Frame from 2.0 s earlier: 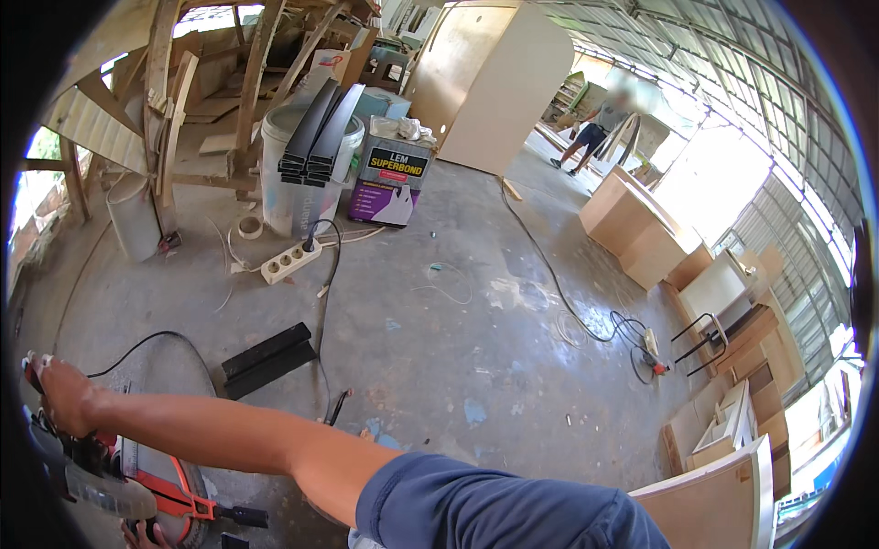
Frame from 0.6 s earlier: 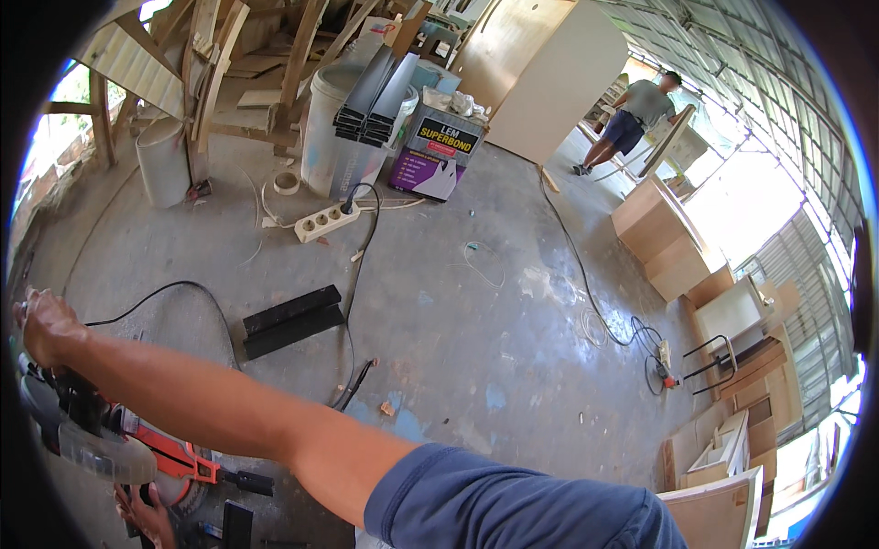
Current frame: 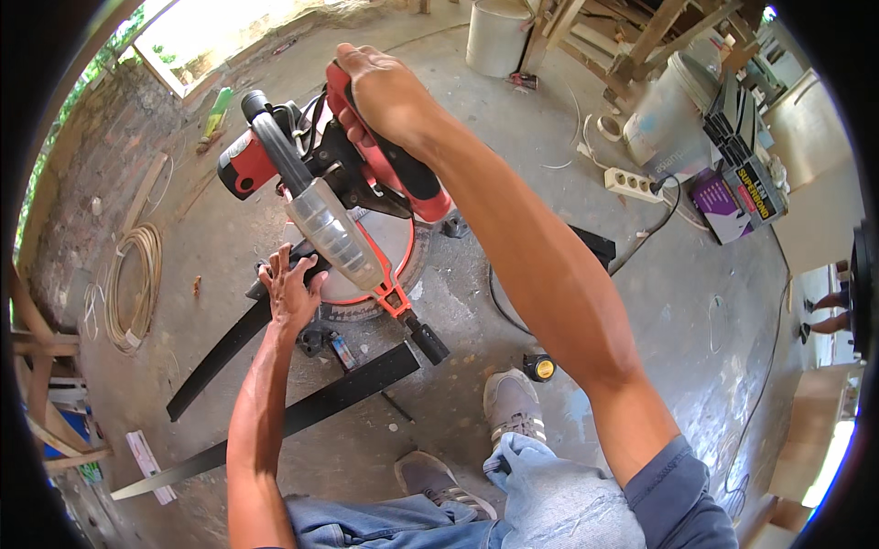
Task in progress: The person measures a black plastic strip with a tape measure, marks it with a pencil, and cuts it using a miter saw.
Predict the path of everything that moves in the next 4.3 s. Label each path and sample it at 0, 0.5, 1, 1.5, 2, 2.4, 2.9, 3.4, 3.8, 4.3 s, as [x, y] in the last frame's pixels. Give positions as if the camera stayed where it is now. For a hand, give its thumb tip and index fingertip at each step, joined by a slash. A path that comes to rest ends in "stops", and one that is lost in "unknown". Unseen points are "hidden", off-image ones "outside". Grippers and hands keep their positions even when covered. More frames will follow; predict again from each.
red and black miter saw: [327, 192] [356, 196] [369, 199] [382, 202] [334, 184] [350, 199] [360, 193] stops
shorter black plastic strip: [236, 338] [239, 340] [222, 356] [218, 364] [243, 332] [260, 329] stops
left hand: [321, 279]/[315, 260] [312, 291]/[303, 272] [303, 313]/[297, 297] [302, 320]/[296, 305] [327, 279]/[315, 262] [348, 271]/[333, 252] [348, 270]/[340, 254] stops
right hand: [345, 60]/[344, 82] [375, 94]/[362, 106] unknown

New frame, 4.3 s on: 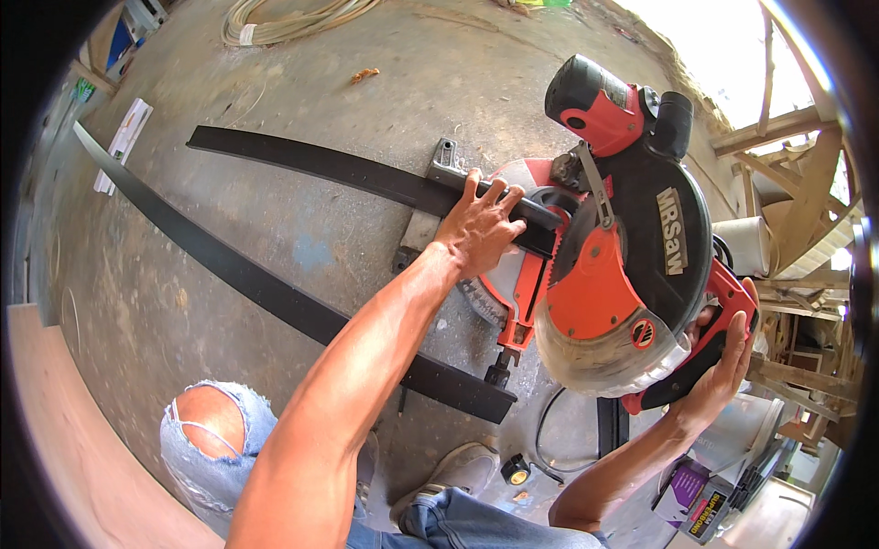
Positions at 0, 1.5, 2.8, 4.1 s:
right hand: [744, 311]/[744, 284] [757, 326]/[741, 286] [754, 311]/[737, 272] [762, 318]/[736, 277]

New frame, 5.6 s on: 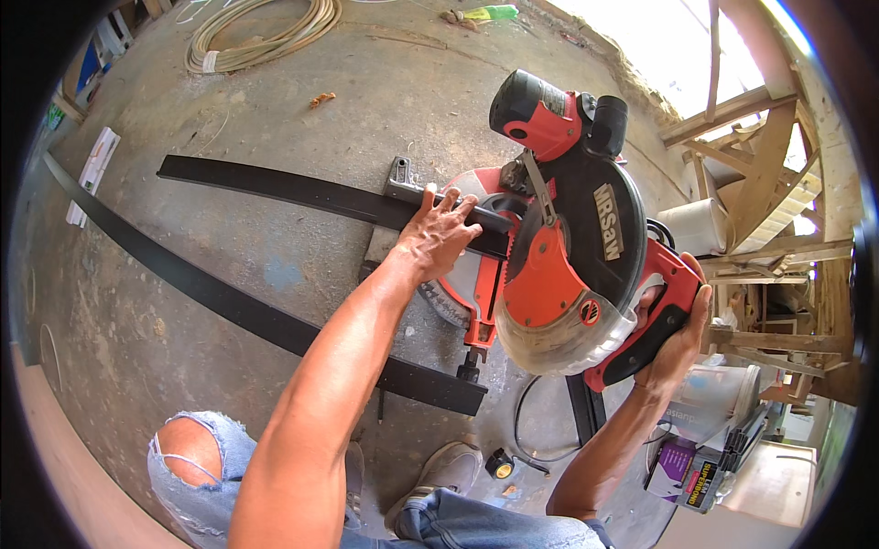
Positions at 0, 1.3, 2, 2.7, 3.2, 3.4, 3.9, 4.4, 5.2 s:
right hand: [711, 288]/[683, 254] [713, 285]/[685, 252] [713, 283]/[684, 251] [713, 283]/[685, 251] [712, 289]/[685, 254] [712, 289]/[684, 254] [717, 281]/[690, 247] [718, 267]/[690, 236] [717, 268]/[690, 235]

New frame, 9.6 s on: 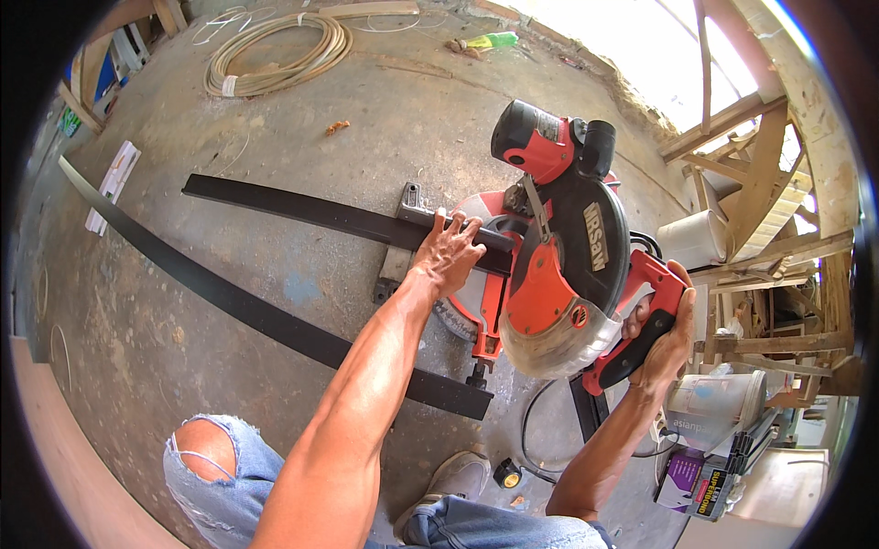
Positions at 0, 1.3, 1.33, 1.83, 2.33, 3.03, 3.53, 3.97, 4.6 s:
red and black miter saw: hidden [558, 262] [558, 262] [548, 271] [569, 253] [549, 272] [588, 208] [598, 198] [598, 187]
shorter black plastic strip: [346, 218] [345, 219] [345, 219] [345, 219] [346, 218] [347, 221] [352, 220] [371, 227] [331, 203]
left hand: [461, 260]/[472, 256] [459, 269]/[470, 254] [459, 270]/[470, 254] [455, 271]/[470, 252] [460, 270]/[468, 257] [458, 275]/[469, 257] [456, 269]/[461, 252] [445, 263]/[456, 244] [285, 175]/[283, 184]

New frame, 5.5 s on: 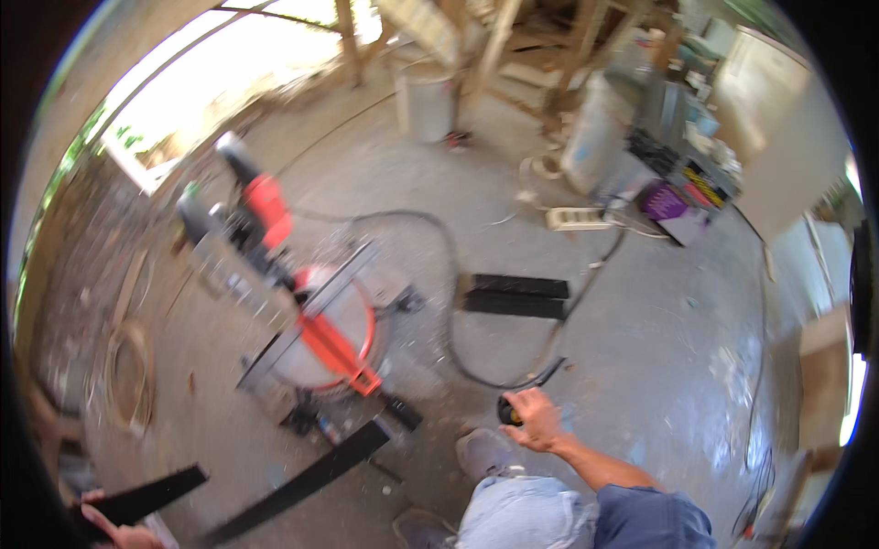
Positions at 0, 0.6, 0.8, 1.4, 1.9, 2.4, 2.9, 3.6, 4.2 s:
shorter black plastic strip: [188, 458] [108, 533] [140, 548] [148, 511] [153, 501] [179, 468] [173, 474] [178, 528] [201, 533]
black and yellow tape measure: [511, 410] [458, 383] [360, 423] [213, 509] [457, 415] [375, 465] [320, 486] [395, 463] [394, 428]
right hand: [504, 430]/[508, 396] [457, 411]/[448, 355] [365, 451]/[318, 391] [232, 528]/[166, 468] [456, 425]/[441, 405] [373, 459]/[356, 444] [316, 477]/[303, 465] [402, 455]/[377, 443] [403, 434]/[375, 410]

